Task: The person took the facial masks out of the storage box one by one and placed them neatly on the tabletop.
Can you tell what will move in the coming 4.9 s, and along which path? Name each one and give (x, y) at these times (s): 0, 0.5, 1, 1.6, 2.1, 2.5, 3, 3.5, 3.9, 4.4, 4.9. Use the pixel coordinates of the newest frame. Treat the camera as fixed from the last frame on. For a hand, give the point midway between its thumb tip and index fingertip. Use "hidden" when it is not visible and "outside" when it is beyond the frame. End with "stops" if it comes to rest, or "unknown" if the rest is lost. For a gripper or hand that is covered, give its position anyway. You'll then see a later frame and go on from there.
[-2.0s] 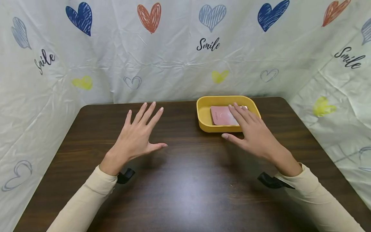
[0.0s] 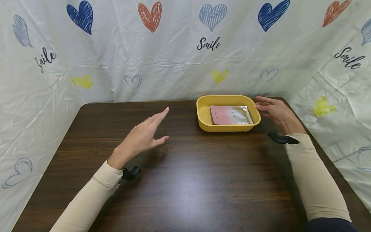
left hand: (172, 124) (174, 123) (179, 121) (190, 114) (201, 109) (209, 106) (221, 105) (226, 108) (226, 107) stops

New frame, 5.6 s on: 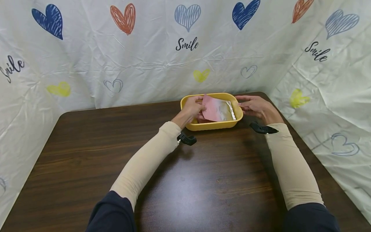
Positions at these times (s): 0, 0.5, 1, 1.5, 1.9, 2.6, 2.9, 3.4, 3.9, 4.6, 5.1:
pink and silver facial mask packet: (217, 110) (215, 108) (211, 106) (201, 102) (183, 100) (161, 104) (153, 106) (139, 112) (133, 118) (124, 124) (121, 127)
left hand: (212, 103) (210, 101) (205, 98) (193, 94) (175, 94) (151, 98) (142, 101) (129, 108) (123, 112) (114, 118) (109, 121)

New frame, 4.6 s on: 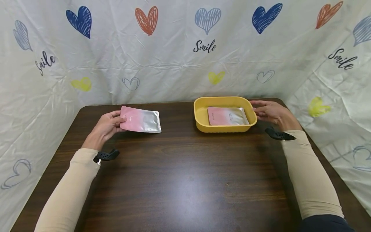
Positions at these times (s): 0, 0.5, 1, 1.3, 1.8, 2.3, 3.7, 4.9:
left hand: (131, 115) (126, 118) (124, 118) (123, 119) (128, 113) (140, 110) (197, 100) (218, 103)

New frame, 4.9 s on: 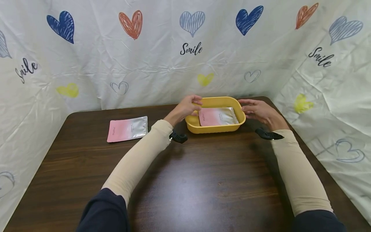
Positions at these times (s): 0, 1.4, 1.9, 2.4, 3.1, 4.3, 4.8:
pink and silver facial mask packet: (219, 117) (219, 114) (218, 113) (216, 113) (205, 107) (175, 102) (159, 103)
left hand: (207, 104) (211, 104) (212, 107) (210, 104) (198, 99) (167, 95) (150, 96)

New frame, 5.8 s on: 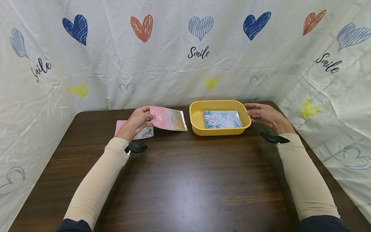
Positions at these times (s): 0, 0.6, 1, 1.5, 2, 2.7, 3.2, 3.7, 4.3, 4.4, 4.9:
pink and silver facial mask packet: (168, 119) (172, 121) (174, 123) (178, 124) stops
left hand: (160, 112) (162, 116) (160, 114) (157, 113) (160, 111) (171, 105) (184, 103) (197, 101) (209, 99) (210, 100) (216, 104)

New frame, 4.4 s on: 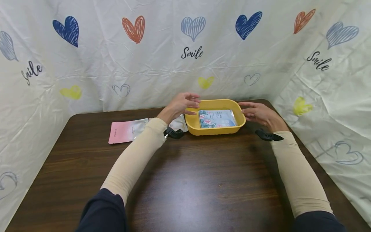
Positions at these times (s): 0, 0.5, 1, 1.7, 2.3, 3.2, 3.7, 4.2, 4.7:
blue floral facial mask packet: (217, 119) (217, 119) (217, 119) (219, 119) (221, 117) (220, 115) (215, 110) (202, 108) (186, 109)
left hand: (204, 100) (210, 104) (214, 107) (215, 107) (213, 106) (216, 108) (209, 103) (194, 102) (178, 104)

